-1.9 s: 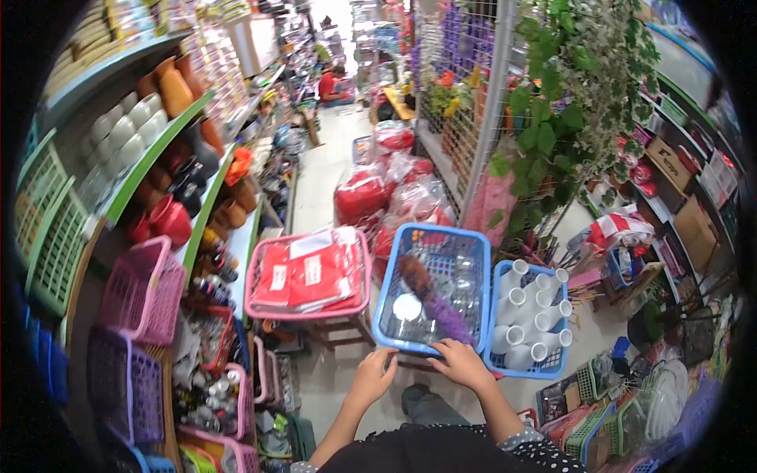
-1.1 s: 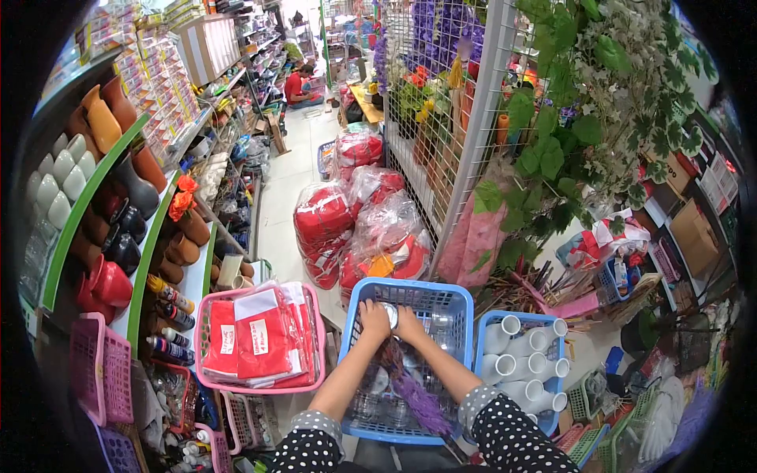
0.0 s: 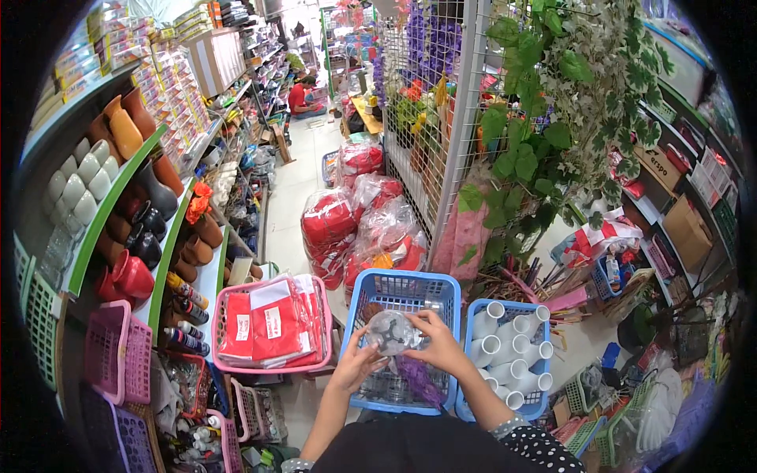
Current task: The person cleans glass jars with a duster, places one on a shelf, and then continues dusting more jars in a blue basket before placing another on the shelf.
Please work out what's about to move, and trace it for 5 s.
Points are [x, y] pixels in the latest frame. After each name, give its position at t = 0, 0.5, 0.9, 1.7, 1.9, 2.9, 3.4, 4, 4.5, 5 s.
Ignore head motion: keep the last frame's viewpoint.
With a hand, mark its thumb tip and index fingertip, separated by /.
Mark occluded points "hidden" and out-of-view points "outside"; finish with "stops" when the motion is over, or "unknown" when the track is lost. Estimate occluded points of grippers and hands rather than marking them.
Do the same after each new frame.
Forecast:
brown and purple feather duster: [409, 365] [402, 353] [419, 318] [422, 317] [405, 312] [394, 307] [423, 268] [428, 269] [406, 325] [424, 325]
clear glass jar: [390, 332] [364, 339] [366, 329] [367, 300] [365, 307] [369, 300] [390, 323] [399, 324] [388, 302] [368, 288]
left hand: [377, 346]/[372, 329] [351, 350]/[353, 344] [356, 338]/[357, 333] [353, 310]/[355, 304] [362, 312]/[362, 308] [359, 310]/[359, 305] [381, 340]/[381, 321] [387, 333]/[394, 326] [377, 317]/[380, 306] [364, 308]/[368, 294]
right hand: [406, 353]/[407, 314] [418, 381]/[427, 361] [442, 361]/[453, 342] [456, 372]/[457, 348] [449, 364]/[449, 338] [439, 355]/[437, 331] [428, 307]/[423, 316] [423, 328]/[429, 326] [457, 367]/[458, 346] [470, 373]/[471, 355]

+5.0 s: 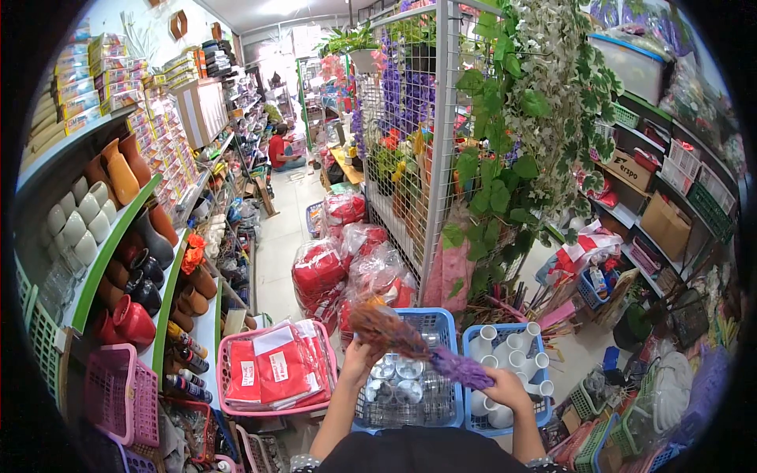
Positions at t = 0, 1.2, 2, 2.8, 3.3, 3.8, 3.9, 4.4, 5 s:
brown and purple feather duster: [426, 350] [443, 325] [410, 352] [422, 357] [405, 378] [413, 357] [406, 362] [420, 339] [412, 351]
clear glass jar: [373, 322] [375, 332] [362, 337] [368, 332] [368, 330] [375, 351] [377, 350] [377, 340] [366, 344]
left hand: [371, 340]/[372, 328] [374, 343]/[370, 329] [372, 347]/[362, 335] [368, 342]/[366, 327] [364, 339]/[372, 333] [357, 334]/[380, 334] [358, 335]/[379, 337] [375, 343]/[365, 327] [367, 345]/[358, 334]
right hand: [474, 384]/[472, 369] [477, 372]/[479, 357] [454, 404]/[451, 384] [451, 409]/[453, 393] [456, 408]/[454, 392] [460, 392]/[459, 374] [458, 394]/[455, 378] [458, 383]/[459, 367] [447, 396]/[451, 378]

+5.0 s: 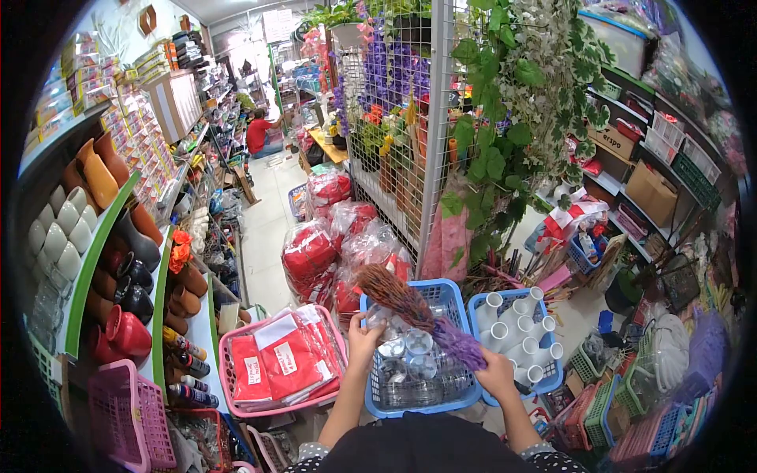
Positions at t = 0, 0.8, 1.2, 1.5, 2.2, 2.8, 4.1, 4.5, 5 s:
brown and purple feather duster: [431, 324] [385, 334] [394, 341] [415, 334] [417, 356] stops
clear glass jar: [381, 323] [404, 368] [396, 369] [395, 383] [404, 427] outside hidden hidden hidden
left hand: [383, 323]/[370, 313] [389, 348]/[415, 349] [375, 361]/[398, 348] [367, 382]/[397, 363] [373, 429]/[396, 405] outside unknown
right hand: [472, 366]/[473, 348] [423, 377]/[420, 369] [436, 383]/[431, 370] [443, 365]/[446, 348] [424, 431]/[410, 395] outside unknown

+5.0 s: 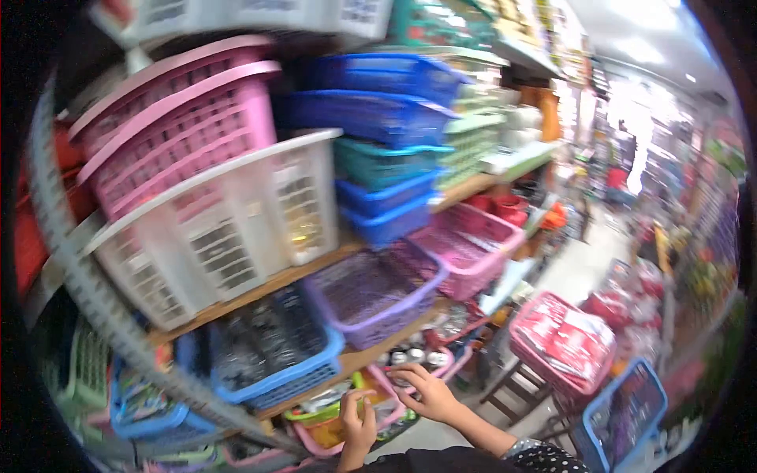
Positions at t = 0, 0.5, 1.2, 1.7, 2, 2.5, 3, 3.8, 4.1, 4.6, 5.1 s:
brown and purple feather duster: [617, 423] [617, 423] [623, 414] [640, 422] [658, 441] [664, 425] [652, 402] [652, 405] [659, 412] [656, 418] [685, 382]
clear glass jar: [644, 414] [644, 414] [644, 414] [645, 408] [646, 404] [654, 391] [660, 377] [677, 378] [674, 380] [675, 380] [677, 389]
left hand: [366, 399]/[369, 395] [572, 420]/[577, 415] [633, 426]/[634, 425] [652, 381]/[650, 379] [647, 415]/[636, 404] [655, 393]/[652, 394] [652, 371]/[656, 378] [659, 375]/[669, 379] [660, 378]/[665, 380] [665, 377]/[666, 380] [665, 402]/[668, 385]
right hand: [399, 393]/[394, 374] [591, 435]/[592, 428] [617, 445]/[630, 440] [630, 447]/[637, 449] [640, 451]/[643, 455] [650, 440]/[650, 442] [652, 436]/[653, 436] [656, 447]/[656, 444] [656, 453]/[656, 451] [654, 459]/[654, 456] [678, 409]/[675, 410]

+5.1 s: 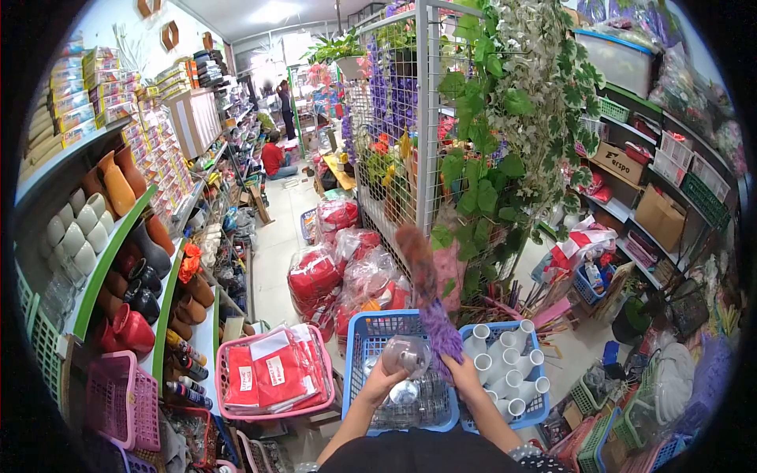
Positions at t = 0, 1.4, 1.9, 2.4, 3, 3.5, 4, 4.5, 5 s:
brown and purple feather duster: [431, 302] [400, 378] [382, 357] [410, 367] [402, 354] [366, 380] [377, 359] [398, 364] [412, 358]
clear glass jar: [406, 356] [369, 340] [372, 350] [346, 345] [344, 347] [359, 350] [350, 353] [348, 352] [359, 344]
left hand: [407, 373]/[399, 343] [374, 362]/[366, 338] [390, 375]/[364, 338] [369, 359]/[336, 328] [364, 364]/[334, 331] [369, 374]/[357, 348] [357, 355]/[363, 347] [341, 350]/[353, 339] [366, 365]/[352, 334]
right hand: [444, 353]/[441, 350] [455, 405]/[458, 393] [432, 398]/[439, 390] [446, 413]/[456, 407] [442, 405]/[450, 400] [414, 418]/[421, 409] [411, 406]/[419, 400] [429, 413]/[438, 407] [443, 408]/[451, 401]

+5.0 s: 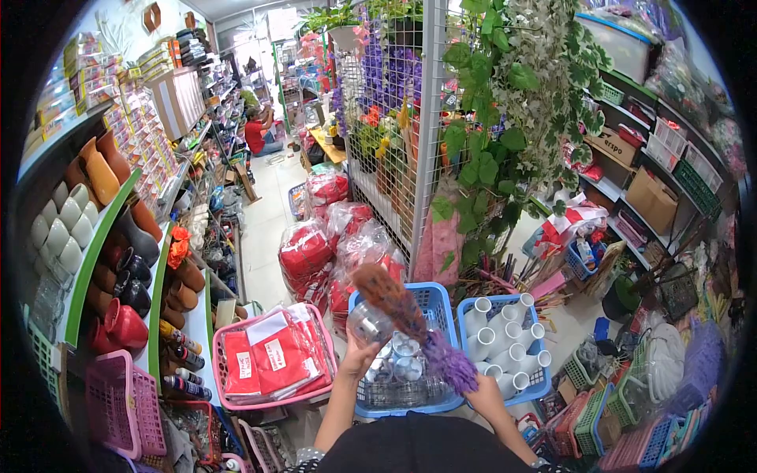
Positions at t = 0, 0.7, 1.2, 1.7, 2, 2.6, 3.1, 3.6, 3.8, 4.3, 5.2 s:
brown and purple feather duster: [422, 335] [412, 346] [439, 315] [425, 326] [412, 326] [421, 317] [416, 330] [426, 301] [428, 304] [413, 326] [414, 338]
clear glass jar: [369, 323] [389, 307] [383, 307] [381, 305] [383, 316] [385, 321] [382, 309] [378, 306] [381, 306] [377, 320] [381, 359]
left hand: [377, 344]/[359, 312] [389, 325]/[377, 311] [397, 315]/[375, 302] [379, 307]/[380, 294] [355, 311]/[383, 300] [366, 314]/[390, 308] [365, 313]/[394, 305] [361, 310]/[387, 304] [389, 318]/[373, 299] [394, 326]/[370, 307] [380, 360]/[373, 358]
right hand: [457, 385]/[463, 377] [461, 388]/[468, 380] [473, 366]/[480, 365] [470, 370]/[474, 362] [461, 368]/[468, 363] [465, 357]/[471, 354] [470, 350]/[475, 344] [467, 349]/[471, 344] [471, 351]/[474, 347] [469, 362]/[476, 360] [444, 374]/[450, 367]

